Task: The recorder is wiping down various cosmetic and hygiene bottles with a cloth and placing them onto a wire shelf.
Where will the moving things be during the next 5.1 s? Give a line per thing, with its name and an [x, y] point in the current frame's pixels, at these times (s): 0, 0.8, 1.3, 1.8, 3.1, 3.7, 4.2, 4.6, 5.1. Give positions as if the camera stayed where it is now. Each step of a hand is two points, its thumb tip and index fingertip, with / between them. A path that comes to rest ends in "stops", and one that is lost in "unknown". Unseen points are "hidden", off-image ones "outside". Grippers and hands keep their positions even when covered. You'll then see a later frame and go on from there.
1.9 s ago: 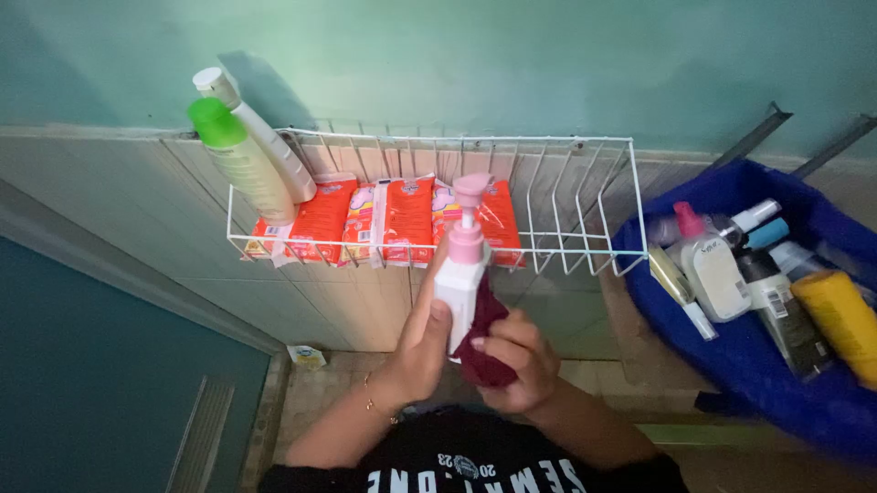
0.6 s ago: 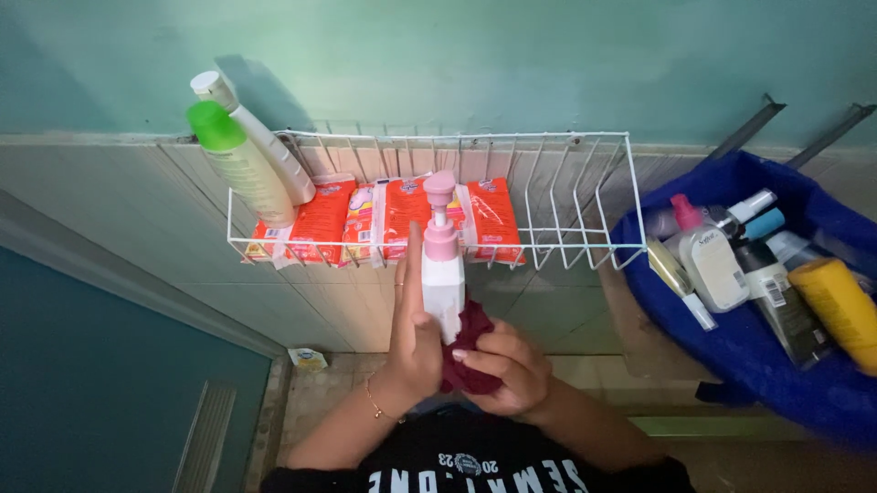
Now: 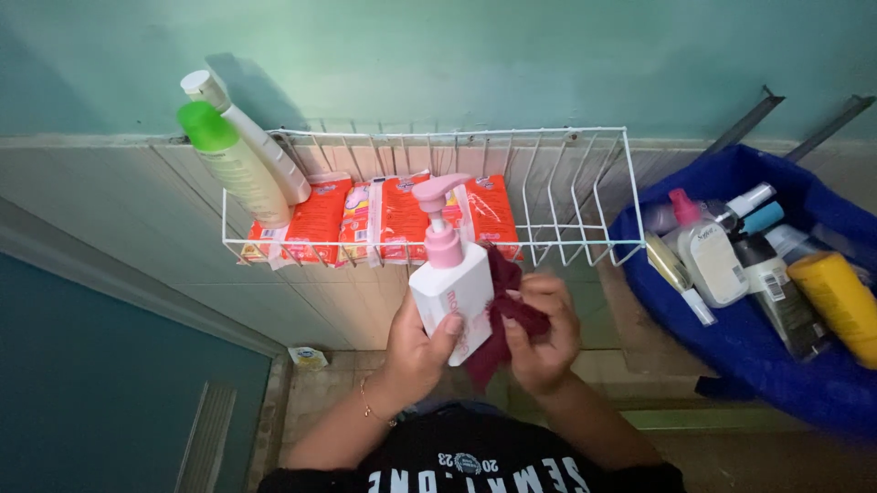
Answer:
white bottle with pink pump: [454, 292] [446, 279] [474, 300] [479, 292] [487, 275] [483, 293] [475, 311] [466, 313] [455, 304]
maroon cloth: [504, 315] [502, 326] [532, 309] [530, 311] [526, 306] [523, 299] [519, 299] [509, 288] [499, 305]
left hand: [458, 317]/[448, 275] [439, 283]/[445, 259] [465, 305]/[475, 284] [476, 295]/[476, 268] [505, 319]/[472, 245] [485, 321]/[486, 258] [483, 332]/[480, 265] [468, 335]/[471, 265] [453, 325]/[464, 271]
right hand: [506, 312]/[521, 298] [498, 322]/[509, 306] [527, 291]/[530, 278] [492, 333]/[518, 272] [499, 317]/[525, 266] [524, 318]/[518, 264] [516, 295]/[514, 262] [507, 288]/[510, 261] [493, 315]/[515, 289]

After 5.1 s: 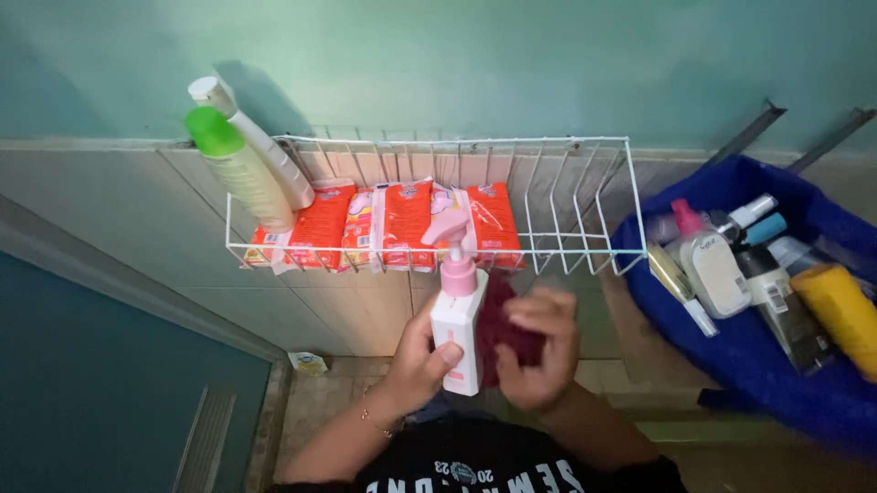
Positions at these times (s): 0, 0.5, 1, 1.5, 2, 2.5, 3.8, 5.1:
white bottle with pink pump: [459, 325] [423, 299] [384, 284] [343, 270] [327, 276] [333, 293] [320, 322] [313, 319]
maroon cloth: [504, 329] [459, 309] [409, 303] [378, 288] [377, 293] [356, 319] [323, 292] [342, 285]
left hand: [456, 347]/[468, 289] [416, 319]/[435, 270] [370, 307]/[397, 264] [318, 286]/[370, 246] [297, 296]/[357, 241] [301, 312]/[365, 271] [304, 341]/[344, 293] [297, 335]/[346, 283]
right hand: [498, 339]/[521, 314] [449, 328]/[459, 312] [397, 319]/[403, 302] [368, 298]/[367, 282] [370, 293]/[368, 275] [347, 321]/[343, 305] [332, 293]/[317, 278] [338, 292]/[325, 272]

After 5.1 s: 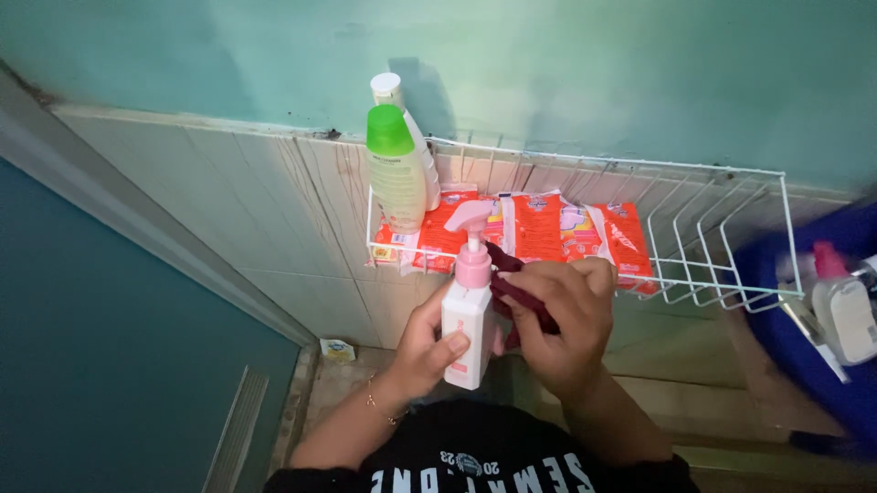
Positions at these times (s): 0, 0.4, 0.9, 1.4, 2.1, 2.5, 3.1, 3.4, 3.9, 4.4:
white bottle with pink pump: [467, 320] [466, 330] [473, 328] [470, 329] [459, 336] [455, 336] [457, 333] [438, 328] [409, 318] [409, 322]
maroon cloth: [518, 290] [515, 296] [536, 311] [519, 323] [513, 325] [514, 319] [516, 316] [497, 333] [460, 348] [447, 335]
left hand: [466, 336]/[490, 285] [460, 347]/[487, 301] [460, 342]/[498, 308] [460, 341]/[491, 303] [443, 348]/[483, 310] [438, 350]/[480, 307] [435, 350]/[480, 303] [416, 354]/[465, 277] [393, 354]/[420, 284] [390, 348]/[418, 309]
right hand: [505, 296]/[509, 276] [510, 307]/[512, 284] [520, 304]/[523, 283] [503, 316]/[512, 295] [499, 314]/[513, 301] [501, 306]/[509, 289] [498, 312]/[513, 296] [483, 331]/[494, 314] [443, 366]/[447, 344] [456, 331]/[436, 324]

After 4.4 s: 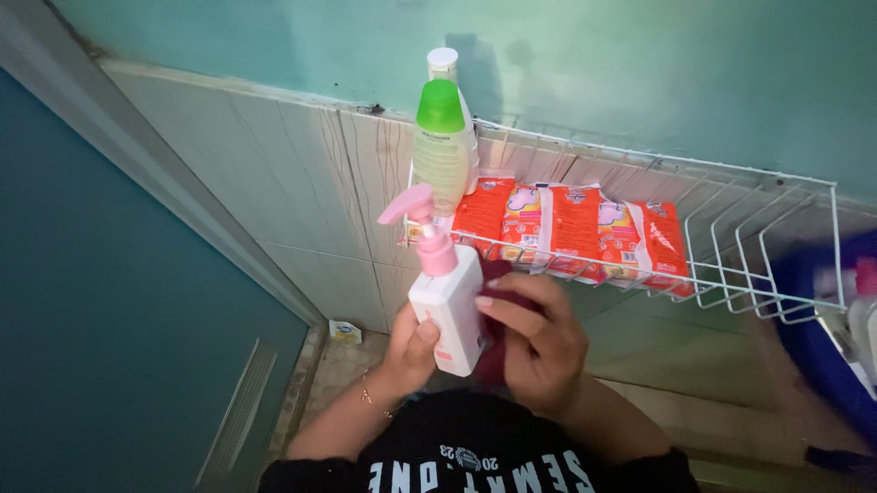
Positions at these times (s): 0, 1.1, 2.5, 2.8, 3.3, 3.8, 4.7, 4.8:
white bottle with pink pump: [448, 301] [495, 287] [516, 155] [518, 156] [519, 156] [525, 165] stops
maroon cloth: [497, 312] [540, 309] [528, 257] [531, 257] [535, 254] [547, 238] [590, 285] [601, 291]
left hand: [430, 324]/[455, 291] [441, 289]/[469, 264] [442, 165]/[423, 104] [445, 169]/[423, 105] [447, 168]/[426, 104] [438, 178]/[408, 104] [542, 342]/[568, 303] [556, 346]/[582, 315]
right hand: [504, 310]/[490, 300] [504, 286]/[520, 246] [517, 149]/[555, 120] [524, 161]/[558, 119] [528, 169]/[563, 121] [548, 176]/[594, 121] [599, 288]/[654, 241] [608, 298]/[668, 248]

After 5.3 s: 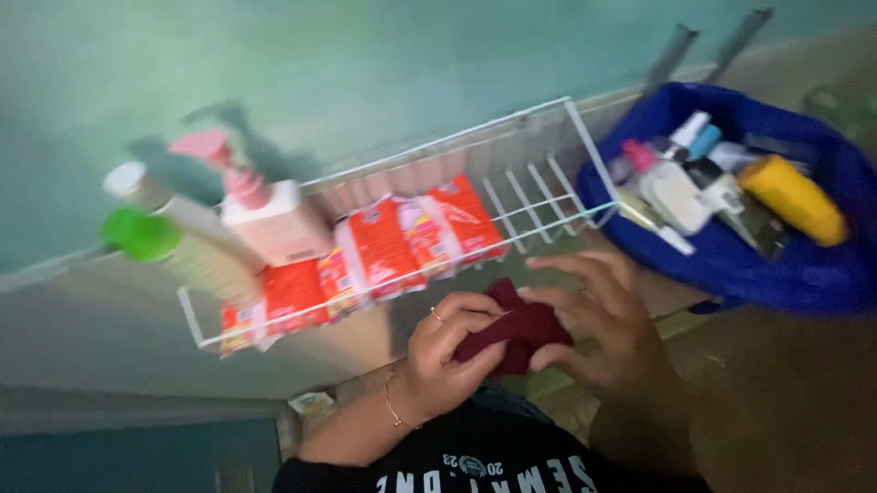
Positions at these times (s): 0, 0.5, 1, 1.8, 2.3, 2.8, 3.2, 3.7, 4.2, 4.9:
maroon cloth: [518, 333] [672, 322] [760, 305] [857, 271] [783, 233] [758, 237] [763, 251] [798, 273] [766, 282] [728, 314]
white spray bottle with hot pink cap: [670, 193] [670, 193] [670, 193] [670, 193] [670, 193] [697, 196] [731, 206] [752, 212] [693, 226] [622, 263]
left hand: [503, 343]/[493, 328] [645, 329]/[650, 308] [711, 305]/[709, 290] [761, 272]/[778, 258] [754, 255]/[766, 219] [743, 264]/[750, 234] [726, 264]/[745, 235] [711, 278]/[739, 250] [717, 278]/[735, 242] [707, 270]/[703, 235]
right hand: [524, 359]/[526, 288] [705, 328]/[688, 287] [786, 294]/[780, 275] outside [787, 243]/[791, 208] [756, 248]/[761, 215] [774, 254]/[772, 222] [819, 260]/[813, 230] [778, 282]/[775, 246] [741, 313]/[720, 286]

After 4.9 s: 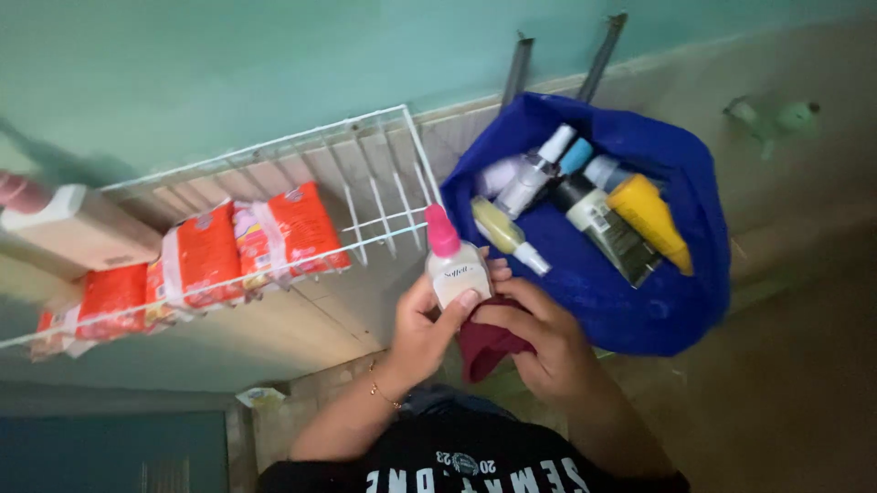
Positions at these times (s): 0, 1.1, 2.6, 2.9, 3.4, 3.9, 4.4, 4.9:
maroon cloth: [491, 340] [195, 381] [151, 357] [142, 373] [115, 389] [122, 390] [111, 372] [129, 362]
white spray bottle with hot pink cap: [458, 274] [245, 320] [197, 333] [179, 332] [178, 336] [178, 335] [184, 344] [195, 369]
left hand: [470, 293]/[481, 254] [181, 375]/[160, 324] [75, 380]/[98, 321] [49, 384]/[68, 324] [54, 388]/[76, 332] [51, 387]/[81, 333] [64, 388]/[88, 335] [76, 414]/[86, 355]
right hand: [513, 338]/[478, 310] [194, 426]/[185, 345] [166, 349]/[123, 329] [160, 364]/[111, 347] [129, 385]/[81, 368] [138, 381]/[89, 369] [129, 358]/[76, 334] [109, 326]/[112, 304]

